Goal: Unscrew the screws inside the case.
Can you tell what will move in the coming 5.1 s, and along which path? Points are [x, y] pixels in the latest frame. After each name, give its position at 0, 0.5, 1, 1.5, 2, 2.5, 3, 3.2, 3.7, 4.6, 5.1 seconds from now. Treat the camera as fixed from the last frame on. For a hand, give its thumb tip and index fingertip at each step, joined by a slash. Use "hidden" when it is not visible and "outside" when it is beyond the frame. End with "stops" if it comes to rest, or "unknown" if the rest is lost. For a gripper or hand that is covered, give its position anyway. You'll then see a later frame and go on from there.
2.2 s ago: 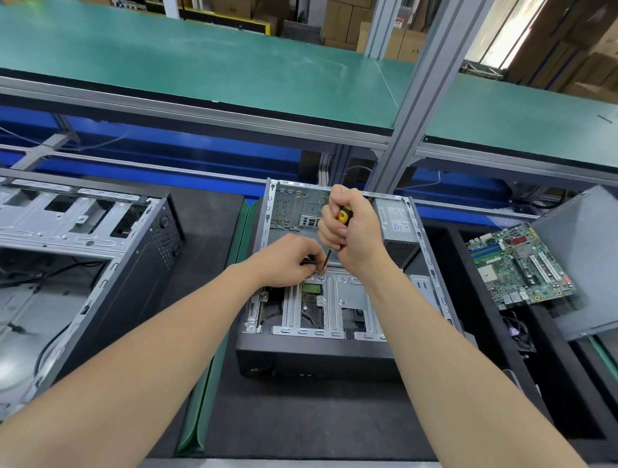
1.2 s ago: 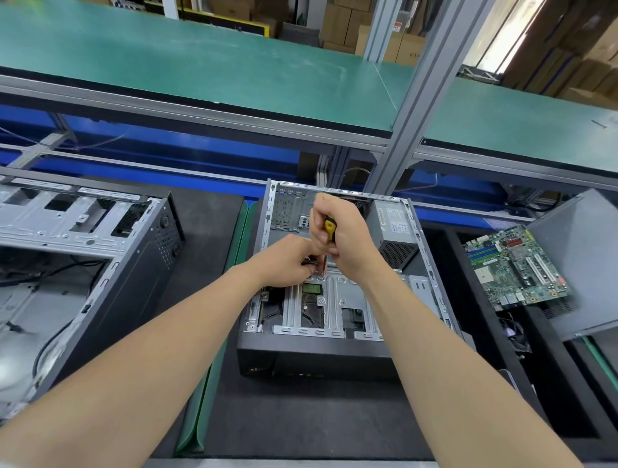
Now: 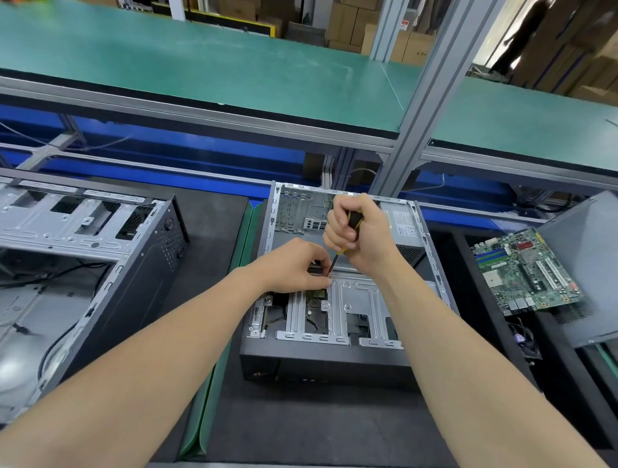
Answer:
yellow and black screwdriver: [349, 236] [350, 251] [342, 239] [338, 239] [356, 228] [419, 266] [538, 352] [544, 389] [532, 380] [368, 213] [295, 221]
left hand: [333, 280]/[325, 277] [331, 281]/[325, 279] [317, 282]/[325, 280] [330, 281]/[316, 279] [323, 251]/[318, 251] [382, 250]/[382, 245] [536, 330]/[540, 329] [524, 368]/[533, 369] [514, 370]/[511, 362] [284, 249]/[325, 240] [246, 247]/[281, 263]
right hand: [338, 206]/[342, 224] [338, 223]/[355, 229] [329, 238]/[338, 236] [330, 244]/[331, 242] [352, 233]/[349, 226] [432, 276]/[415, 264] [531, 339]/[524, 327] [538, 380]/[533, 371] [528, 375]/[517, 360] [363, 221]/[373, 203] [286, 222]/[295, 203]

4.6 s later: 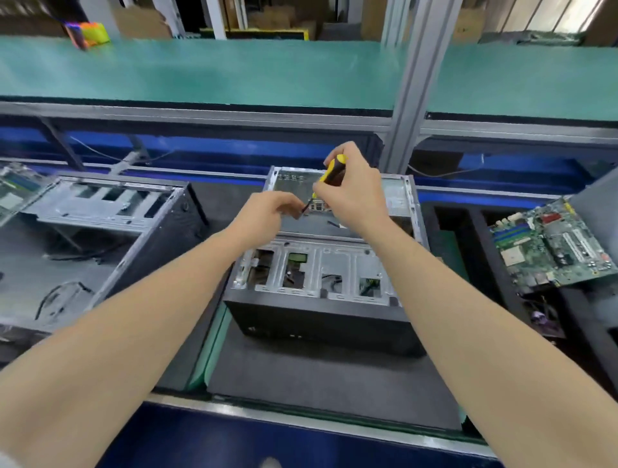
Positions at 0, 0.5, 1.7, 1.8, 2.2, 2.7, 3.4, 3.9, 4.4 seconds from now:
yellow and black screwdriver: [327, 178] [268, 190] [250, 195] [251, 197] [255, 213] [252, 202] [256, 212] [257, 215] [245, 200]
left hand: [263, 216]/[302, 209] [237, 218]/[265, 231] [241, 217]/[261, 230] [242, 217]/[261, 230] [260, 219]/[267, 229] [289, 225]/[262, 234] [286, 224]/[277, 230] [274, 220]/[286, 228] [285, 243]/[267, 241]
right hand: [324, 186]/[331, 169] [260, 192]/[267, 175] [239, 206]/[251, 187] [244, 211]/[250, 192] [249, 185]/[262, 180] [242, 201]/[252, 193] [239, 180]/[258, 180] [260, 197]/[260, 196] [233, 194]/[244, 187]

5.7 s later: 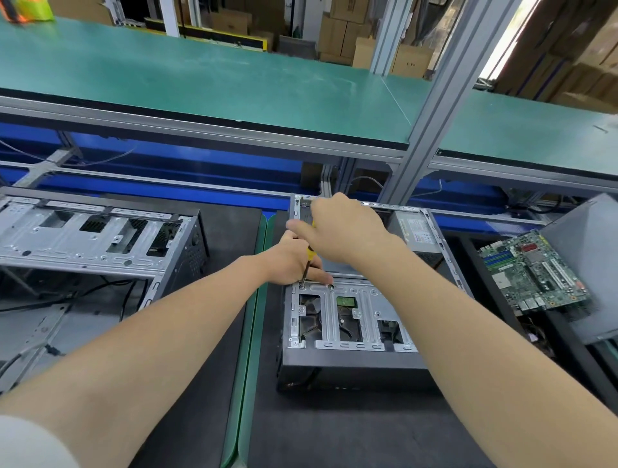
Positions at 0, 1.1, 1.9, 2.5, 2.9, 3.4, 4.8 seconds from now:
left hand: [335, 276]/[318, 279] [335, 277]/[315, 279] [337, 279]/[323, 281] [323, 270]/[307, 279] [333, 272]/[318, 271] [337, 278]/[327, 272] [333, 279]/[316, 276]
right hand: [291, 220]/[323, 223] [296, 222]/[315, 219] [306, 257]/[307, 248] [313, 225]/[323, 229] [302, 237]/[322, 240] [302, 250]/[301, 243] [305, 239]/[307, 233]

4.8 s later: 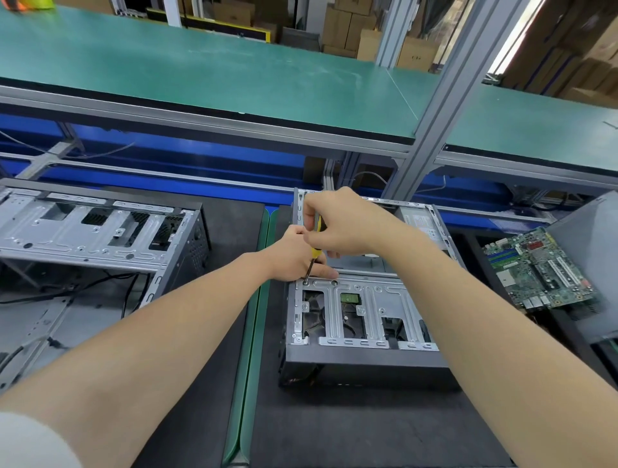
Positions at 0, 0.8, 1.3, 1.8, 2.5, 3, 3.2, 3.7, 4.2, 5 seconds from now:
yellow and black screwdriver: [318, 241] [317, 240] [318, 251] [315, 240] [318, 247] [316, 243] [316, 240] [317, 249] [319, 244] [337, 239]
left hand: [337, 275]/[320, 272] [339, 274]/[325, 272] [338, 268]/[315, 269] [338, 272]/[319, 275] [334, 270]/[329, 266] [338, 273]/[317, 276] [340, 273]/[316, 275] [333, 268]/[319, 271] [340, 275]/[329, 275] [322, 280]/[322, 271]
right hand: [310, 234]/[312, 228] [312, 249]/[315, 241] [314, 215]/[327, 220] [314, 253]/[313, 245] [300, 225]/[329, 233] [315, 250]/[311, 242] [307, 242]/[305, 236] [297, 220]/[328, 229] [321, 249]/[314, 246] [333, 234]/[334, 235]

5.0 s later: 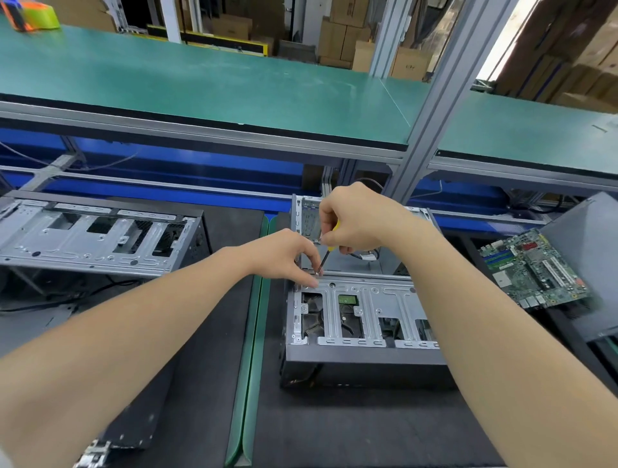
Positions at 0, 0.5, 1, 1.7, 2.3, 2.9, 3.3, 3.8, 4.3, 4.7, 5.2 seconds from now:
yellow and black screwdriver: [332, 241] [410, 246] [553, 332] [557, 396] [535, 284] [400, 246] [379, 248] [384, 260] [377, 265] [375, 284] [375, 269]
left hand: [320, 282]/[319, 274] [370, 267]/[364, 269] [535, 290]/[538, 297] [532, 398]/[531, 386] [501, 286]/[521, 272] [322, 257]/[353, 262] [321, 285]/[363, 293] [330, 286]/[362, 297] [329, 287]/[362, 300] [353, 271]/[354, 276] [350, 282]/[348, 285]
right hand: [328, 237]/[330, 237] [400, 254]/[395, 254] [546, 327]/[548, 306] [551, 386]/[543, 371] [535, 290]/[525, 277] [395, 257]/[405, 240] [370, 251]/[374, 229] [374, 262]/[378, 241] [368, 277]/[371, 259] [371, 254]/[387, 254] [367, 271]/[386, 264]

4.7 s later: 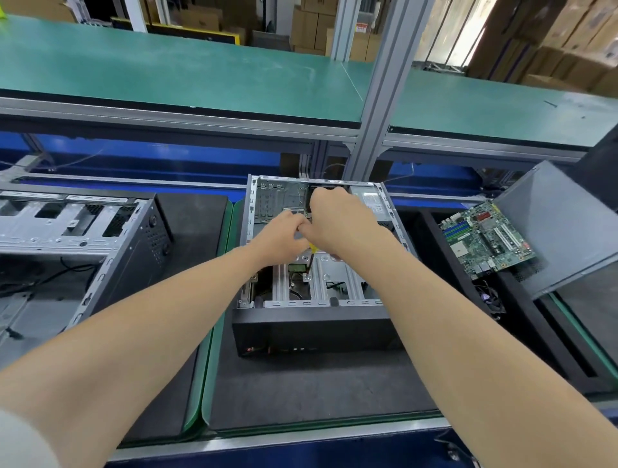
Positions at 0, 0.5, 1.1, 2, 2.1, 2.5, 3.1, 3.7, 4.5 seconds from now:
yellow and black screwdriver: [314, 247] [315, 234] [317, 231] [311, 245] [311, 245] [308, 229] [315, 222] [309, 230] [322, 221]
left hand: [302, 241]/[301, 245] [299, 252]/[299, 255] [300, 253]/[296, 255] [294, 250]/[292, 257] [295, 250]/[292, 256] [307, 251]/[295, 254] [297, 249]/[294, 257] [314, 248]/[294, 258] [309, 246]/[299, 255]
right hand: [311, 220]/[322, 217] [308, 236]/[324, 228] [310, 241]/[313, 238] [296, 188]/[319, 212] [294, 190]/[314, 213] [303, 193]/[302, 210] [306, 197]/[315, 218] [297, 199]/[281, 216] [311, 197]/[321, 219]

